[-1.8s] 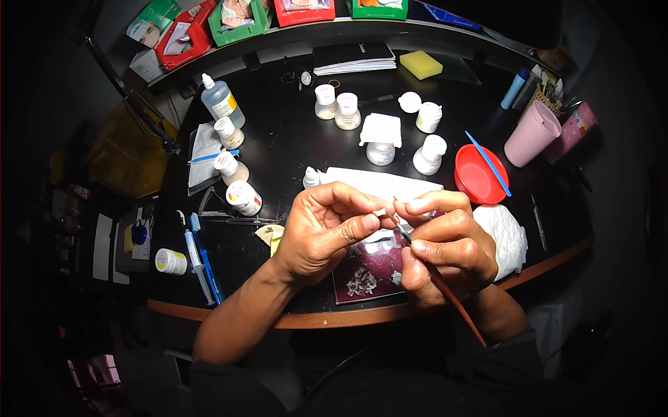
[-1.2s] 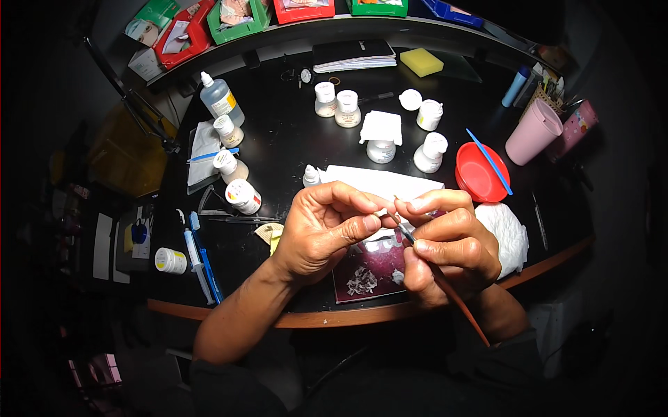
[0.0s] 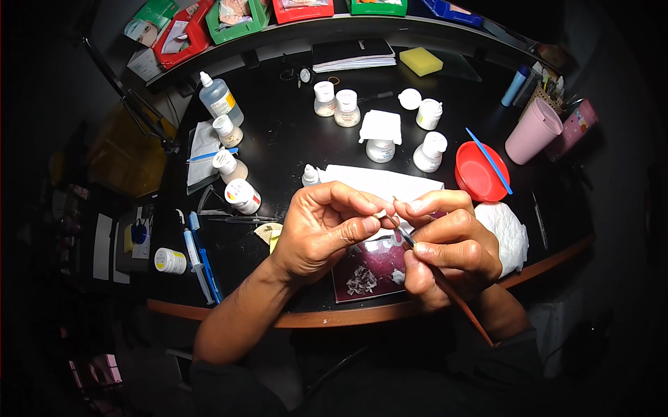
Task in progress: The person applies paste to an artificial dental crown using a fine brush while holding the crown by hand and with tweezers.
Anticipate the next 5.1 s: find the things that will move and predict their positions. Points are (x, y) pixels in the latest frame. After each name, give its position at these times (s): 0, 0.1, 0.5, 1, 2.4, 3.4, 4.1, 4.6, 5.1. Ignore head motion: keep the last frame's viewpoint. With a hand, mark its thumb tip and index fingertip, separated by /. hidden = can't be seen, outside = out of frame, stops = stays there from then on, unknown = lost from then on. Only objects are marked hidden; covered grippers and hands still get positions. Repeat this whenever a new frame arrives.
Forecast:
small white dental crown: (380, 214) (382, 214) (382, 214) (383, 216) (377, 208) (323, 138) hidden hidden (353, 181)
fine brush with wooden handle: (440, 280) (447, 280) (444, 280) (445, 280) (433, 276) (440, 247) (405, 270) (402, 268) (452, 258)
left hand: (370, 223)/(367, 208) (370, 224)/(367, 209) (370, 226)/(368, 213) (369, 227)/(372, 213) (365, 209)/(374, 195) (313, 151)/(320, 134) (303, 138)/(305, 123) (318, 128)/(313, 116) (349, 189)/(343, 180)
right hand: (406, 243)/(419, 246) (409, 246)/(423, 247) (408, 244)/(421, 245) (409, 245)/(422, 247) (401, 243)/(410, 245) (401, 233)/(405, 227) (375, 263)/(374, 253) (373, 258)/(370, 249) (419, 236)/(422, 217)

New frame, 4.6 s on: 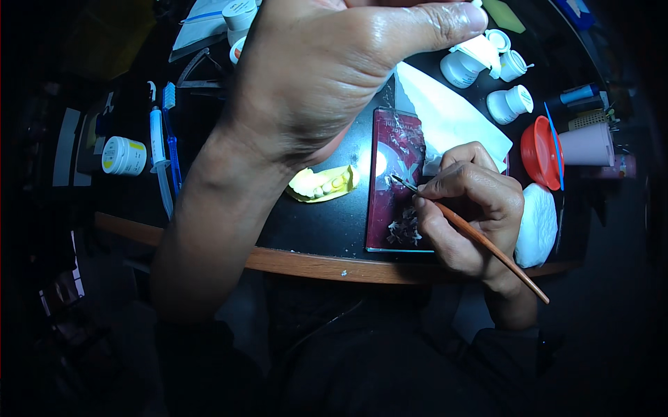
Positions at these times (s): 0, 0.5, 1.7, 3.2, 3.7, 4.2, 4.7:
small white dental crown: hidden (494, 98) (511, 156) (505, 161) stops
fine brush with wooden handle: (470, 231) (552, 253) (542, 267) (529, 272) stops
left hand: (469, 2)/outside (481, 106)/(487, 89) (496, 165)/(497, 122) (488, 173)/(488, 124) stops
right hand: (433, 205)/(433, 192) (526, 209)/(549, 192) (514, 205)/(554, 209) (499, 215)/(534, 223) (501, 216)/(534, 228) (497, 214)/(533, 222) (502, 214)/(535, 225)

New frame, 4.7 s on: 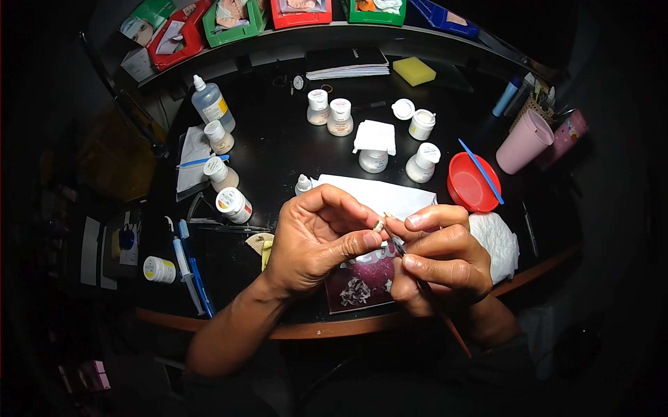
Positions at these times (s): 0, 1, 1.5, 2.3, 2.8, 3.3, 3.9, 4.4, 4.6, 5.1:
fine brush with wooden handle: (427, 292) (425, 293) (458, 274) (449, 290) stops
left hand: (369, 239)/(357, 210) (371, 239)/(360, 212) (377, 244)/(368, 220) (374, 244)/(367, 221) (377, 242)/(360, 227) unknown
right hand: (392, 259)/(403, 259) (389, 264)/(401, 262) (423, 255)/(430, 242) (411, 262)/(420, 258) (411, 258)/(422, 256) stops

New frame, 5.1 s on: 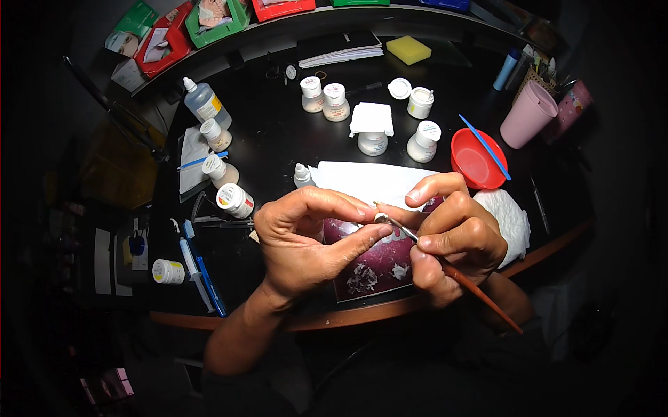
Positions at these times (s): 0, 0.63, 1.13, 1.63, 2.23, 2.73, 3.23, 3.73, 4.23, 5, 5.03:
small white dental crown: (382, 218) (380, 218) (381, 216) (380, 216) (379, 210) (376, 208) (377, 211) (378, 211) (378, 212) (311, 137) (311, 137)
fine brush with wooden handle: (454, 273) (453, 273) (456, 273) (456, 273) (450, 267) (446, 270) (445, 272) (446, 273) (452, 273) (420, 259) (418, 262)
left hand: (378, 232)/(358, 214) (377, 231)/(357, 213) (378, 229)/(358, 208) (378, 229)/(358, 208) (374, 222)/(361, 203) (370, 218)/(364, 206) (373, 219)/(360, 208) (372, 222)/(360, 210) (378, 226)/(360, 213) (311, 154)/(300, 137) (311, 153)/(300, 136)
right hand: (417, 239)/(423, 239) (417, 240)/(427, 240) (415, 242)/(426, 239) (413, 243)/(424, 240) (410, 237)/(425, 234) (406, 233)/(419, 231) (405, 236)/(418, 234) (406, 239)/(419, 237) (417, 241)/(425, 233) (378, 254)/(378, 245) (374, 258)/(374, 250)

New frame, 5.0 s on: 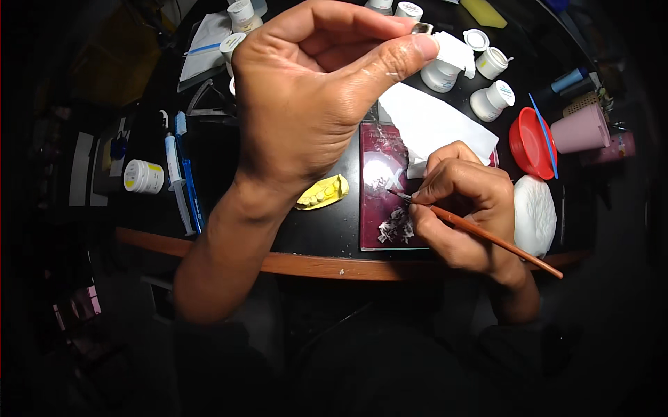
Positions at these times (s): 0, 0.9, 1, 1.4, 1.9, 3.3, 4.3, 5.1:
small white dental crown: (422, 29) (446, 45) (448, 47) (468, 125) (478, 154) (475, 158) stops
fine brush with wooden handle: (475, 229) (458, 228) (469, 227) (535, 242) (526, 253) (511, 257) stops
right hand: (423, 209)/(427, 199) (414, 203)/(415, 197) (423, 203)/(425, 195) (510, 209)/(534, 190) (489, 212)/(528, 207) (473, 205)/(512, 210) (479, 206)/(516, 216) (476, 208)/(510, 218)

